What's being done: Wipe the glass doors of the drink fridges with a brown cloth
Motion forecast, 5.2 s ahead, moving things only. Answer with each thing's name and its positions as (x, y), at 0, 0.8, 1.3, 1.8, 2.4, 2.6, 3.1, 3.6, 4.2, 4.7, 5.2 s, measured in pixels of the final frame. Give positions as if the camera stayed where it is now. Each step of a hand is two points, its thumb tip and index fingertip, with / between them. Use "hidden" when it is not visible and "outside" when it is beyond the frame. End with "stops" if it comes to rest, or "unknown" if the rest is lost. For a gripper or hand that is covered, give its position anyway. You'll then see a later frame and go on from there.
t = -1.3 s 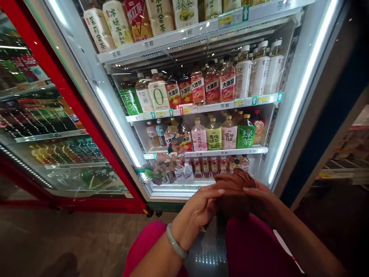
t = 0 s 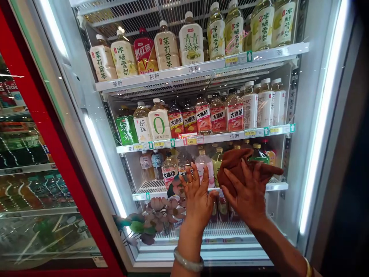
brown cloth: (242, 169) (230, 167) (236, 169) (239, 165) (205, 177) (216, 191) (229, 188) (238, 185) (260, 176) (271, 177) (260, 183)
left hand: (216, 190)/(204, 167) (210, 183)/(205, 166) (208, 183)/(207, 167) (205, 183)/(202, 166) (182, 188)/(182, 171) (183, 190)/(182, 173) (190, 190)/(191, 174) (204, 186)/(206, 171) (223, 185)/(226, 169) (230, 186)/(234, 169) (233, 187)/(237, 169)
right hand: (223, 183)/(224, 170) (217, 183)/(218, 170) (220, 179)/(223, 162) (222, 176)/(223, 163) (192, 191)/(190, 178) (203, 199)/(199, 187) (215, 196)/(213, 186) (223, 195)/(222, 184) (245, 188)/(243, 178) (253, 185)/(260, 171) (250, 191)/(251, 179)

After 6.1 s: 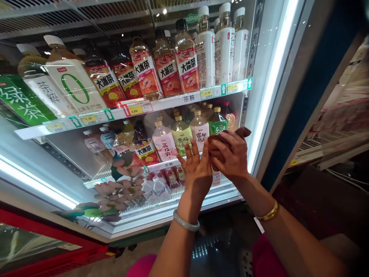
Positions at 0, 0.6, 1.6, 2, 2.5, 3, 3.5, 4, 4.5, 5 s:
brown cloth: (226, 143) (232, 151) (234, 144) (236, 148) (232, 150) (229, 155) (225, 154) (206, 164) (191, 170) (176, 177)
left hand: (206, 159)/(206, 141) (213, 165)/(212, 147) (223, 168)/(223, 150) (225, 164)/(222, 146) (224, 170)/(213, 147) (215, 170)/(203, 149) (208, 175)/(197, 154) (192, 176)/(180, 156) (178, 181)/(165, 160) (164, 191)/(150, 167)
right hand: (217, 152)/(217, 141) (223, 160)/(222, 149) (226, 151)/(238, 132) (225, 167)/(228, 145) (225, 162)/(222, 148) (223, 168)/(219, 155) (218, 170)/(214, 156) (203, 174)/(194, 167) (187, 181)/(175, 176) (169, 193)/(163, 186)

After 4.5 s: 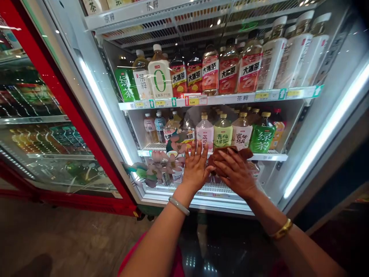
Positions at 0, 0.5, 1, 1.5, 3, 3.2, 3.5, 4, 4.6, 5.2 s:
brown cloth: (229, 160) (213, 162) (215, 168) (225, 167) (264, 164) (249, 163) (267, 166) (286, 165) (284, 158) (304, 127)
left hand: (215, 166)/(207, 145) (202, 169)/(195, 147) (204, 180)/(197, 158) (211, 184)/(207, 164) (224, 168)/(221, 154) (223, 169)/(225, 156) (225, 169)/(234, 157) (234, 170)/(244, 156) (245, 168)/(258, 155) (271, 132)/(289, 107)
right hand: (221, 169)/(214, 160) (203, 175)/(200, 166) (209, 178)/(205, 170) (219, 179)/(214, 171) (253, 177)/(250, 165) (244, 178)/(240, 165) (258, 177)/(253, 166) (275, 173)/(271, 160) (278, 168)/(284, 151) (293, 134)/(296, 113)

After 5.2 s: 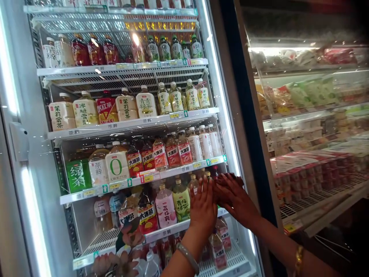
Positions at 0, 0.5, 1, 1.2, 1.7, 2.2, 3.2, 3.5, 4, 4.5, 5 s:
brown cloth: (226, 190) (219, 174) (217, 160) (206, 135) (194, 141) (177, 144) (149, 143) (143, 165) (134, 166) (125, 171) (108, 180)
left hand: (211, 197)/(211, 180) (203, 178)/(204, 161) (194, 162)/(195, 145) (188, 153)/(187, 135) (173, 159)/(173, 141) (157, 163)/(155, 145) (123, 165)/(120, 148) (118, 168)/(116, 151) (112, 171)/(111, 153) (102, 178)/(100, 160) (87, 187)/(85, 168)
right hand: (224, 195)/(217, 181) (217, 179)/(212, 167) (213, 166)/(207, 153) (203, 144)/(201, 130) (187, 152)/(184, 136) (171, 155)/(168, 139) (139, 155)/(134, 142) (137, 174)/(126, 167) (128, 176)/(119, 168) (117, 182)/(106, 176) (99, 191)/(86, 188)

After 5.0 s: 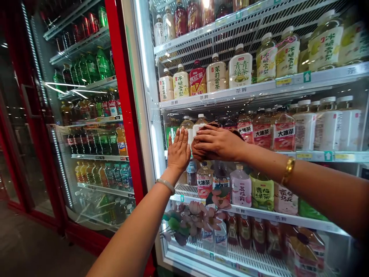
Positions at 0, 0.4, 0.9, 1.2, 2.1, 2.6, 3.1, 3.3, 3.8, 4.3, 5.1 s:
brown cloth: (210, 143) (191, 133) (176, 139) (177, 124) (164, 137) (183, 143) (184, 141) (186, 134) (194, 145) (193, 144) (208, 132)
left hand: (188, 145)/(188, 130) (180, 148)/(179, 134) (165, 153)/(157, 138) (170, 143)/(160, 127) (178, 146)/(180, 138) (189, 148)/(193, 140) (190, 146)/(195, 137) (194, 140)/(195, 129) (200, 150)/(202, 137) (200, 151)/(203, 139) (218, 145)/(222, 133)
right hand: (203, 151)/(194, 145) (187, 143)/(181, 134) (170, 148)/(163, 139) (170, 131)/(162, 121) (201, 143)/(196, 125) (201, 141)/(196, 125) (203, 140)/(198, 123) (205, 137)/(203, 119) (206, 138)/(203, 120) (210, 135)/(211, 116) (235, 139)/(235, 119)

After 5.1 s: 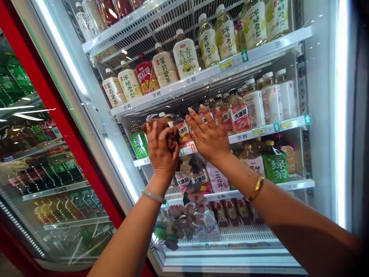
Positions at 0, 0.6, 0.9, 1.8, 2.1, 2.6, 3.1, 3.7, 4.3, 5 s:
brown cloth: (161, 135) (202, 157) (192, 160) (202, 197) (191, 192) (204, 191) (193, 194) (219, 192) (233, 181) (246, 184)
left hand: (178, 145)/(175, 133) (205, 163)/(210, 155) (200, 168)/(199, 160) (210, 200)/(209, 192) (205, 197)/(200, 189) (215, 199)/(213, 189) (208, 198)/(201, 190) (230, 200)/(229, 191) (243, 191)/(245, 182) (254, 197)/(257, 186)
right hand: (192, 135)/(184, 115) (205, 137)/(197, 121) (222, 145)/(217, 128) (218, 183)/(220, 168) (219, 183)/(220, 168) (221, 185)/(219, 170) (223, 185)/(220, 171) (238, 180)/(231, 168) (255, 174)/(253, 158) (261, 172)/(258, 155)

